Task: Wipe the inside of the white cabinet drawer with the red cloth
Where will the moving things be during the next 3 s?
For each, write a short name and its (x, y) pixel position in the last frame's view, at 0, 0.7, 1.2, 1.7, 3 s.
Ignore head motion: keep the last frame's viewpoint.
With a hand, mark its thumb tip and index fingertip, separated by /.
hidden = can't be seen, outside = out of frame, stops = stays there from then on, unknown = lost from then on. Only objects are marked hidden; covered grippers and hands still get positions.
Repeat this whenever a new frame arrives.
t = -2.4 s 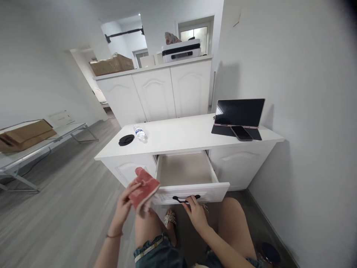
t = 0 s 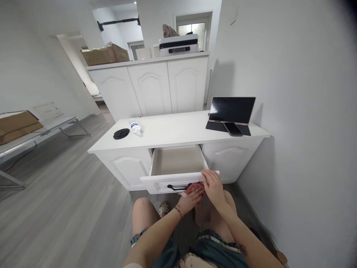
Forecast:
red cloth: (194, 188) (160, 190) (156, 188) (181, 187) (150, 186)
left hand: (199, 200)/(202, 195) (158, 201)/(164, 200) (155, 196)/(162, 190) (179, 196)/(185, 190) (143, 194)/(151, 186)
right hand: (203, 177)/(200, 173) (203, 177)/(201, 173) (203, 177)/(201, 174) (206, 175)/(203, 172) (180, 196)/(177, 189)

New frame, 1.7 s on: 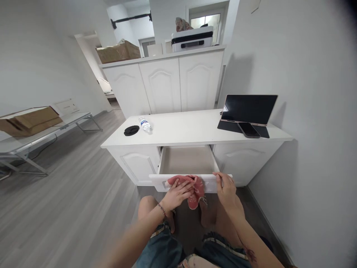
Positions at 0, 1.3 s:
red cloth: (190, 187) (158, 183)
left hand: (187, 196)/(194, 191) (152, 190)/(159, 183)
right hand: (217, 177)/(214, 174) (188, 197)/(186, 190)

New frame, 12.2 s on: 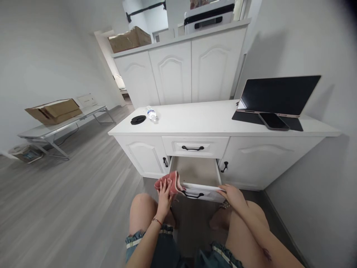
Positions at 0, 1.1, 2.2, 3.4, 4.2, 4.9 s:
red cloth: (169, 184) (201, 181) (203, 188) (172, 181) hidden (195, 182)
left hand: (172, 192)/(171, 182) (206, 190)/(214, 181) (208, 196)/(216, 192) (178, 186)/(169, 179) unknown
right hand: (218, 190)/(218, 189) (226, 173)/(224, 174) (216, 175)/(215, 182) stops

